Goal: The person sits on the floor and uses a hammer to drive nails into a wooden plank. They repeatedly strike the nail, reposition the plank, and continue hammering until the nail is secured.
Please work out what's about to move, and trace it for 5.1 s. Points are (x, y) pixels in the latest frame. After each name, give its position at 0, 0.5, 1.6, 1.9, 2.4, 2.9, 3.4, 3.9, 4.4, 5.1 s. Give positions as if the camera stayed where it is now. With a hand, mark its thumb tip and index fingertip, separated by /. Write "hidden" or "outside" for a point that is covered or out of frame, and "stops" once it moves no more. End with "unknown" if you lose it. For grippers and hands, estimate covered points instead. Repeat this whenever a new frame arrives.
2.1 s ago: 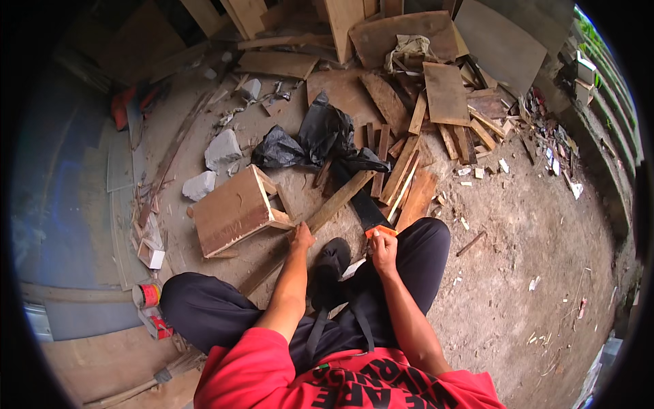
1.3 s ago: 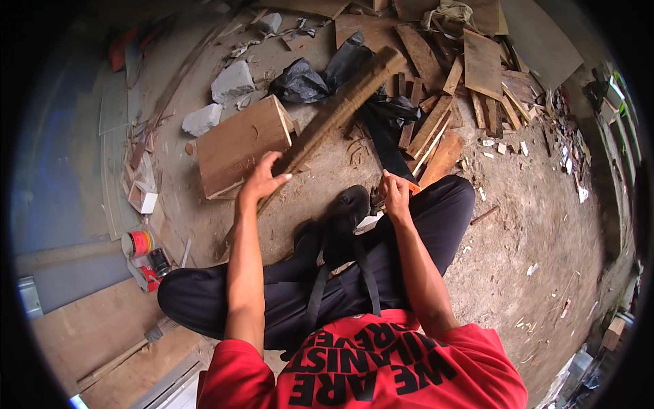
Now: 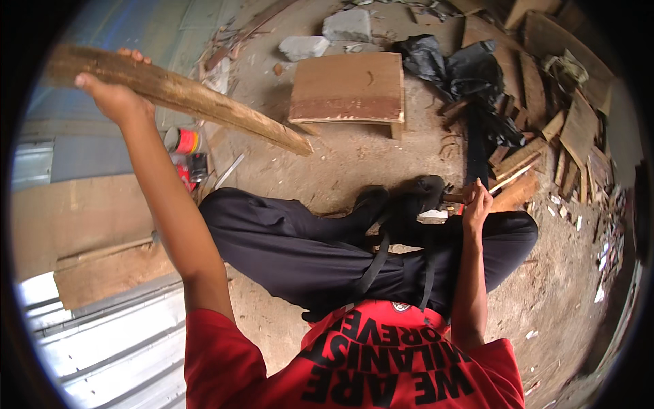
long wooden plank: (184, 95) (260, 79) (338, 100) (333, 99) (352, 106) (363, 105) (345, 106) (301, 105) (306, 97) (304, 95)
claw hammer with wooden handle: (455, 198) (465, 200) (456, 199) (464, 195) (461, 195) (458, 200) (478, 188) (478, 169) (507, 172) (470, 175)
left hand: (77, 86)/(120, 52) (134, 98)/(164, 58) (274, 96)/(254, 110) (402, 100)/(386, 69) (407, 136)/(404, 91) (448, 144)/(445, 117) (425, 139)/(425, 111) (440, 139)/(436, 117) (455, 134)/(443, 114) (450, 111)/(439, 111)
right hand: (480, 179)/(474, 201) (493, 182)/(483, 198) (487, 176)/(479, 194) (491, 176)/(481, 189) (478, 170)/(486, 167) (451, 218)/(453, 205) (457, 213)/(465, 199) (472, 191)/(450, 198) (493, 193)/(467, 198) (463, 197)/(443, 213)

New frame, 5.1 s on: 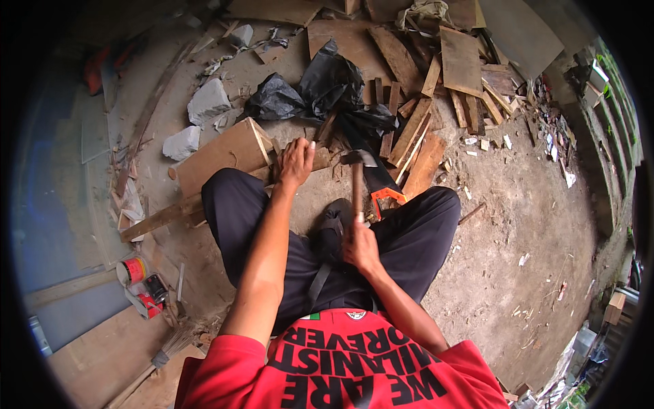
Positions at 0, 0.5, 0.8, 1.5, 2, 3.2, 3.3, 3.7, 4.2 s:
long wooden plank: (189, 207) (236, 187) (233, 189) (224, 184) (224, 184) (232, 167) (231, 168) (234, 149) (245, 124)
claw hammer with wooden handle: (358, 191) (366, 186) (355, 187) (328, 200) (321, 199) (341, 185) (340, 181) (332, 178) (363, 179)
left hand: (313, 144)/(305, 148) (311, 145)/(305, 148) (312, 147)/(303, 147) (318, 154)/(309, 148) (317, 144)/(304, 152) (256, 146)/(251, 147) (254, 166)/(248, 156) (267, 152)/(256, 138) (258, 124)/(241, 131)
right hand: (360, 216)/(351, 238) (365, 206)/(351, 227) (358, 208)/(347, 228) (338, 211)/(337, 227) (337, 214)/(337, 227) (367, 213)/(356, 215) (369, 211)/(356, 213) (346, 212)/(335, 209) (363, 207)/(364, 208)

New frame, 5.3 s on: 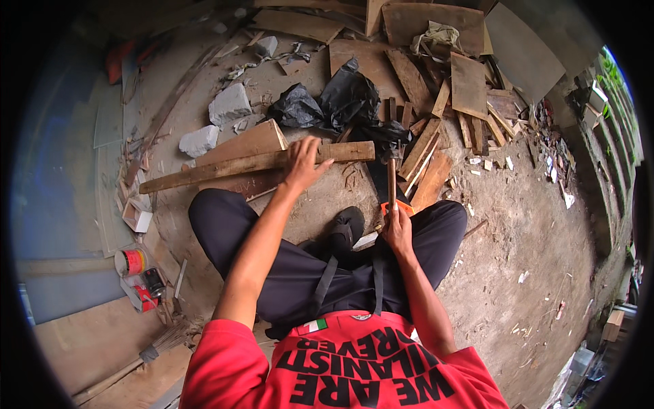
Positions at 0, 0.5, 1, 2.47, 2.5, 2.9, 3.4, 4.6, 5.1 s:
long wooden plank: (255, 164) (261, 162) (261, 162) (251, 170) (251, 171) stops
claw hammer with wooden handle: (392, 184) (396, 193) (384, 203) (406, 192) (407, 191) (351, 177) (335, 170) (344, 161) (344, 162)
left hand: (333, 163)/(319, 141) (379, 158)/(384, 159) (374, 164)/(373, 172) (314, 175)/(306, 151) (315, 175)/(306, 151) (313, 172)/(305, 150) stops
right hand: (392, 206)/(387, 213) (395, 222)/(399, 215) (382, 225)/(383, 228) (404, 210)/(395, 215) (402, 211)/(393, 215) (356, 208)/(361, 192) (343, 208)/(349, 183) (347, 200)/(353, 175) (346, 202)/(352, 177)

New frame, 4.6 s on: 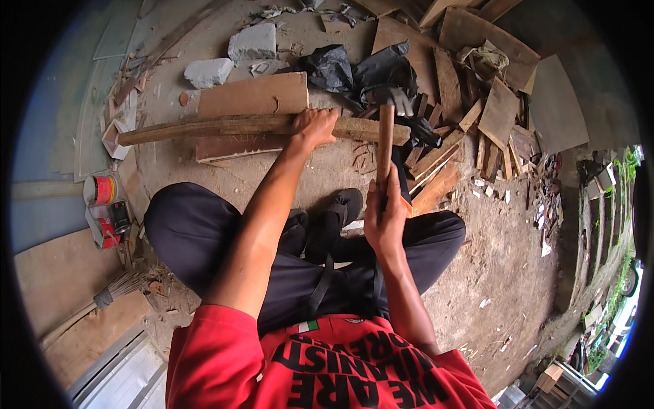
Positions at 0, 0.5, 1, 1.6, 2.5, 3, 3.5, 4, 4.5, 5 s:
claw hammer with wooden handle: (384, 146) (382, 148) (378, 151) (383, 169) (355, 154) (356, 154) (349, 152) (378, 143) (372, 124) (362, 142)
left hand: (332, 137)/(328, 118) (333, 138)/(329, 119) (333, 140)/(328, 120) (342, 130)/(338, 115) (344, 99)/(329, 109) (341, 95)/(325, 104) (339, 93)/(320, 107) (341, 90)/(325, 104) (332, 88)/(323, 100) (334, 89)/(325, 102)
right hand: (373, 188)/(388, 164) (371, 190)/(385, 166) (369, 194)/(382, 171) (367, 198)/(382, 192) (347, 177)/(354, 168) (344, 169)/(348, 176) (337, 147)/(335, 154) (356, 160)/(356, 164) (377, 142)/(384, 153) (357, 176)/(358, 170)

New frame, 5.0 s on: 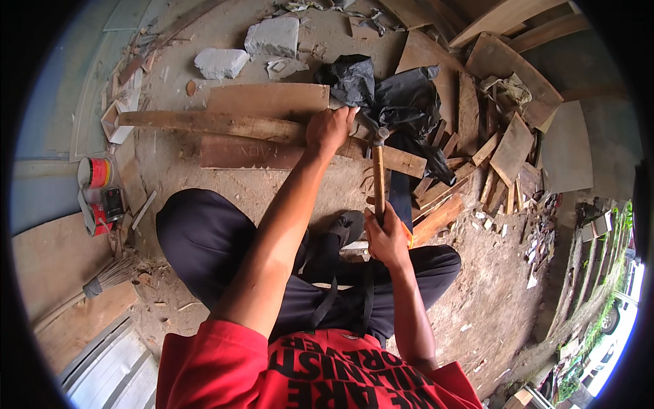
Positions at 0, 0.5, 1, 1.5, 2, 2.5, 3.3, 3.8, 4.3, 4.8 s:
claw hammer with wooden handle: (379, 176) (378, 182) (384, 165) (385, 175) (382, 177) (384, 154) (377, 164) (370, 168) (375, 157) (395, 177)
left hand: (357, 110)/(344, 120) (358, 110)/(345, 122) (289, 92)/(281, 103) (267, 102)/(256, 115) (267, 100)/(257, 113) (349, 150)/(354, 122) (340, 141)/(344, 130) (338, 139)/(344, 130) (340, 134)/(343, 124) (346, 139)/(347, 124)
right hand: (369, 211)/(370, 203) (366, 216)/(370, 208) (377, 198)/(385, 199) (376, 203)/(381, 208) (370, 202)/(377, 210) (375, 166)/(377, 176) (366, 181)/(371, 178) (359, 179)/(367, 176) (375, 170)/(362, 176) (384, 193)/(390, 196)

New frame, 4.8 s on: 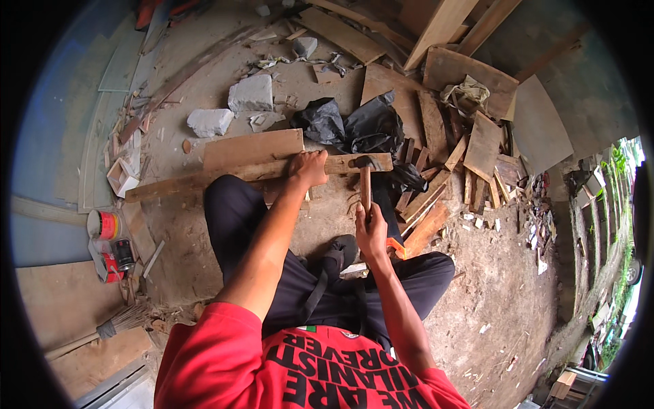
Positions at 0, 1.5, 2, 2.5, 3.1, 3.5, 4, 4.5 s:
claw hammer with wooden handle: (366, 191) (365, 144) (371, 153) (355, 201) (371, 202) (345, 173) (343, 150) (375, 240)
right hand: (359, 207)/(366, 209) (359, 178)/(369, 165) (355, 191)/(369, 171) (348, 229)/(357, 223) (364, 228)/(370, 220) (352, 197)/(357, 192) (350, 184)/(356, 177) (360, 253)/(363, 262)

